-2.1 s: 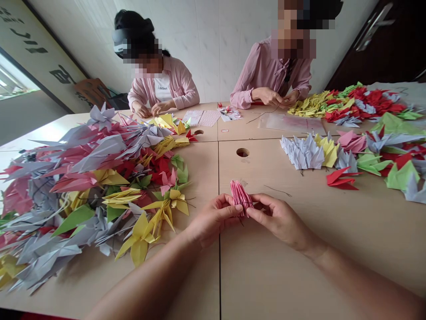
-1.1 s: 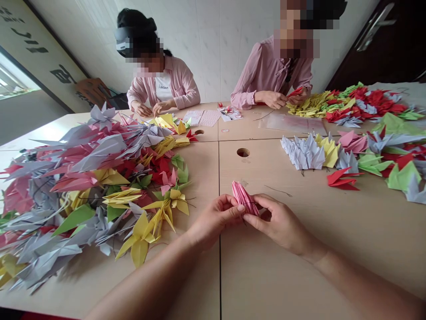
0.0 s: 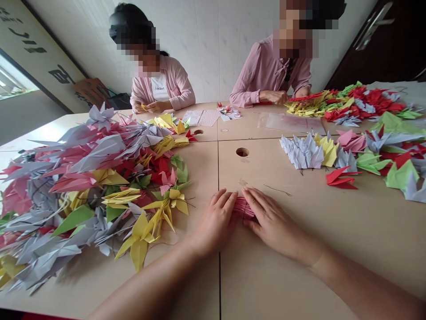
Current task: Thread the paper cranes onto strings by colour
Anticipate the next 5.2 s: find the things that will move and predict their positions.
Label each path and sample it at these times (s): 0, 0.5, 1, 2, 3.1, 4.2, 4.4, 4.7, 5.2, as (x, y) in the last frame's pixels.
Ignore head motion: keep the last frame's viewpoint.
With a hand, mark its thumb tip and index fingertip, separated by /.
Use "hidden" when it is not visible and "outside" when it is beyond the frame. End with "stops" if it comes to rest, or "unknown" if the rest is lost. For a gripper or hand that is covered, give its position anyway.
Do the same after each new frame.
string of pink paper cranes: (243, 206) (243, 207) (242, 207) (243, 207) (244, 209) (245, 217) (253, 235) (244, 214) (247, 198)
left hand: (234, 213)/(239, 194) (232, 211)/(237, 207) (237, 214)/(239, 209) (237, 215)/(238, 208) (237, 214)/(238, 210) (244, 220)/(236, 229) (257, 244)/(235, 239) (248, 220)/(232, 222) (239, 200)/(247, 205)
right hand: (248, 216)/(240, 190) (250, 212)/(243, 185) (248, 215)/(246, 184) (243, 219)/(241, 192) (246, 212)/(241, 191) (246, 219)/(255, 223) (253, 236)/(262, 240) (247, 214)/(248, 218) (255, 203)/(255, 202)

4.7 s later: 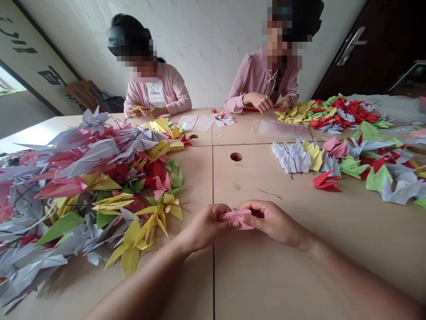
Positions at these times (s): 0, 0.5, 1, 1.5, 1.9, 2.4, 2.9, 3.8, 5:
string of pink paper cranes: (238, 218) (240, 202) (232, 206) (233, 211) (235, 215) (239, 217) (240, 212) stops
left hand: (241, 224)/(226, 226) (233, 204)/(240, 209) (226, 198)/(236, 202) (229, 201)/(240, 204) (233, 206)/(244, 206) (237, 213)/(246, 216) (237, 214)/(247, 214) (237, 210)/(243, 210) (241, 215)/(247, 216)
right hand: (240, 217)/(242, 222) (248, 207)/(248, 206) (243, 218)/(238, 206) (240, 213)/(238, 207) (239, 213)/(238, 191) (241, 208)/(238, 208) (246, 201)/(244, 202) (247, 198)/(246, 197) (249, 197)/(249, 197)

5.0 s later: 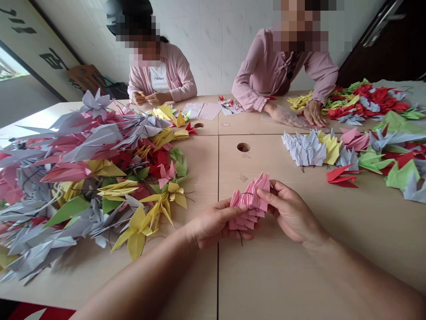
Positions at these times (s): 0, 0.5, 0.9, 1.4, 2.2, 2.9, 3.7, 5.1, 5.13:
left hand: (248, 206)/(255, 208) (244, 200)/(257, 208) (249, 205)/(258, 212) (256, 215)/(257, 219) (253, 209)/(255, 212) (255, 215)/(252, 214) (247, 200)/(253, 209) (239, 194)/(257, 211) (239, 194)/(258, 213)
right hand: (258, 188)/(257, 188) (256, 191)/(254, 190) (253, 195)/(252, 194) (254, 194)/(253, 195) (259, 188)/(258, 188) (263, 187)/(263, 187) (259, 189)/(260, 189) (255, 194)/(254, 201) (254, 196)/(253, 203)

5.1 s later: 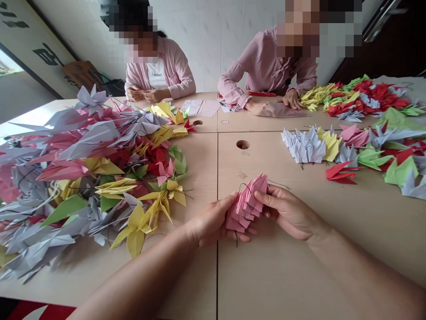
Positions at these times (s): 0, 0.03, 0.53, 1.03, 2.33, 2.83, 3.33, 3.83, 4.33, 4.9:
string of pink paper cranes: (247, 204) (247, 205) (247, 204) (246, 197) hidden (272, 141) (288, 140) (294, 139) (302, 149) (302, 149)
left hand: (238, 191)/(256, 208) (238, 191)/(257, 210) (244, 194)/(254, 205) (250, 200)/(245, 207) (241, 195)/(241, 192) (242, 195)/(245, 198) (242, 196)/(246, 203) (241, 198)/(246, 206) (240, 209)/(243, 204) (168, 198)/(171, 199)
right hand: (254, 191)/(253, 198) (253, 193)/(252, 200) (250, 195)/(246, 199) (248, 195)/(244, 199) unknown

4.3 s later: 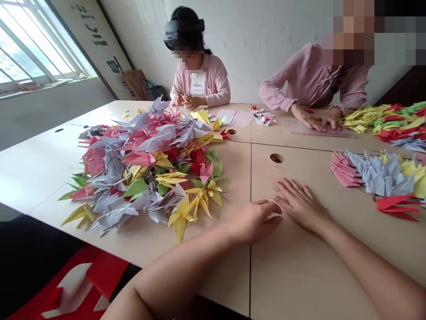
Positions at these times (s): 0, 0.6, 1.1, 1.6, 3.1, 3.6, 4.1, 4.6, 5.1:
string of yellow paper cranes: (171, 179) (171, 179) (171, 179) (171, 179) hidden hidden outside (314, 231) (232, 183)
left hand: (281, 215)/(283, 212) (211, 193)/(212, 195) (226, 200)/(227, 197) (165, 183)/(169, 180) unknown
right hand: (275, 197)/(275, 183) (286, 197)/(280, 186) (287, 198)/(281, 187) (287, 199)/(281, 188) (288, 200)/(281, 189) (287, 202)/(278, 186) (296, 192)/(290, 183) (307, 195)/(293, 186) (279, 212)/(275, 217)

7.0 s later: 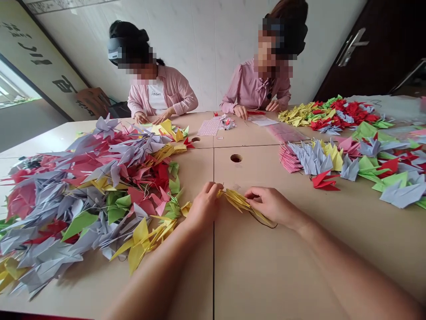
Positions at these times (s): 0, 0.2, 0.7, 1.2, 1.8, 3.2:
string of yellow paper cranes: (245, 205) (244, 204) (235, 203) (247, 201) (244, 204) (247, 215)
left hand: (215, 199)/(224, 190) (213, 196)/(221, 188) (219, 199)/(224, 197) (212, 195)/(217, 194) (213, 197)/(220, 195) (233, 200)/(238, 185)
right hand: (247, 200)/(243, 203) (249, 199)/(245, 203) (249, 203)/(243, 205) (262, 208)/(254, 185) (262, 217)/(249, 200) (252, 203)/(245, 191)

